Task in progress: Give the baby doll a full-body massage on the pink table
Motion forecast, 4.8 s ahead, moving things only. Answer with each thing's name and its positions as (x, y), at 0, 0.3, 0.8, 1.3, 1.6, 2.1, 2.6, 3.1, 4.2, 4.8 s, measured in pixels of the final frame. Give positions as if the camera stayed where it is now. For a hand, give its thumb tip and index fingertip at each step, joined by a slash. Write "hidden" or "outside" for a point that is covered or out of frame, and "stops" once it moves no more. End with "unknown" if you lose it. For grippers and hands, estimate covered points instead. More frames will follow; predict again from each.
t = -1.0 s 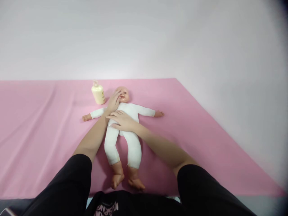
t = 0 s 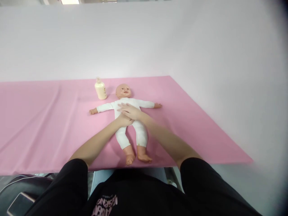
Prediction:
right hand: (121, 110)/(116, 109) (122, 104)/(118, 104) (128, 104)/(125, 100) (127, 114)/(132, 107) (121, 111)/(124, 104) (130, 104)/(133, 99) (136, 102)/(136, 101) (118, 128)/(113, 122) (127, 104)/(124, 99) (132, 102)/(132, 98)

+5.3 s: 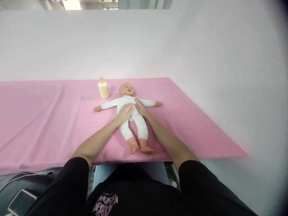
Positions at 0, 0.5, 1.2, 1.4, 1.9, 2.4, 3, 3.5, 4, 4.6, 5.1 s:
left hand: (133, 107)/(136, 105) (123, 102)/(129, 101) (119, 101)/(126, 103) (122, 103)/(126, 103) (123, 104)/(124, 101) (115, 103)/(115, 101) (103, 101)/(97, 98) (104, 97)/(102, 95) (106, 99)/(100, 97) (118, 104)/(121, 98) (101, 97)/(97, 96)
right hand: (135, 104)/(134, 99) (129, 130)/(122, 125) (123, 133)/(116, 128) (124, 139)/(118, 138) (128, 107)/(124, 104) (143, 101)/(142, 100) (154, 100)/(159, 96) (148, 96)/(148, 91) (150, 97)/(158, 92) (140, 102)/(136, 97) (154, 98)/(160, 93)

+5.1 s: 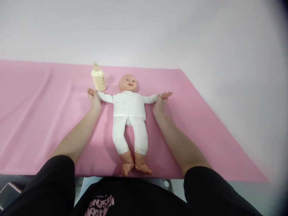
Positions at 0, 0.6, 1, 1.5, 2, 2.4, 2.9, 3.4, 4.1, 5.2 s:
left hand: (95, 90)/(90, 88) (118, 98)/(118, 91) (97, 89)/(92, 83) (119, 100)/(122, 93) (98, 89)/(93, 85) (116, 96)/(115, 88) (106, 91)/(102, 85) (114, 96)/(113, 87) (99, 88)/(95, 85) (111, 93)/(108, 85)
right hand: (159, 95)/(167, 89) (141, 99)/(139, 91) (159, 95)/(165, 90) (140, 100)/(138, 92) (157, 94)/(163, 88) (144, 99)/(145, 89) (151, 95)/(156, 87) (146, 97)/(148, 88) (154, 95)/(163, 86) (146, 96)/(151, 86)

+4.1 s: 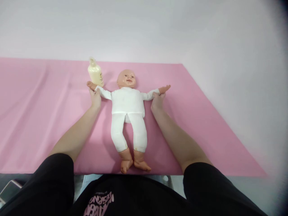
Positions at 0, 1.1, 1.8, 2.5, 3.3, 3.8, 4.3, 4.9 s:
left hand: (96, 85)/(92, 82) (109, 90)/(106, 82) unknown
right hand: (153, 91)/(163, 82) (145, 93)/(150, 81) (156, 91)/(166, 82) (145, 93)/(151, 82) (140, 95)/(139, 86) (151, 91)/(159, 80) (142, 94)/(144, 84) (142, 95)/(144, 84)

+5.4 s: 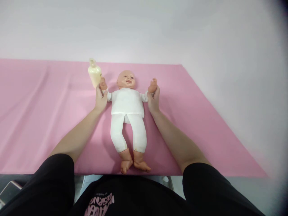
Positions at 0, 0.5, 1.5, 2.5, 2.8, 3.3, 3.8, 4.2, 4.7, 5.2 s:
left hand: (106, 91)/(101, 82) (107, 91)/(103, 82) (100, 86)/(97, 84) (97, 86)/(95, 85) (107, 90)/(103, 82) (115, 95)/(113, 86) (98, 86)/(96, 85) (115, 95)/(114, 86) (105, 89)/(101, 82) (105, 89)/(102, 82)
right hand: (147, 92)/(153, 82) (146, 93)/(149, 83) (154, 91)/(159, 83) (156, 91)/(161, 85) (147, 92)/(151, 82) (141, 95)/(141, 87) (156, 92)/(162, 84) (140, 96)/(140, 88) (147, 92)/(152, 82) (149, 91)/(155, 82)

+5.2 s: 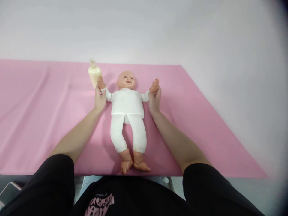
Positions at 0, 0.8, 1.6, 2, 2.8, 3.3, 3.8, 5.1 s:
left hand: (105, 89)/(102, 83) (102, 88)/(98, 84) (117, 97)/(120, 91) (111, 93)/(110, 84) (107, 91)/(105, 82) (113, 94)/(112, 86) (97, 86)/(96, 84) (94, 89)/(93, 87)
right hand: (149, 92)/(155, 82) (151, 92)/(158, 83) (139, 99)/(134, 92) (142, 94)/(144, 85) (144, 93)/(148, 84) (141, 96)/(141, 87) (154, 90)/(161, 83) (157, 92)/(163, 86)

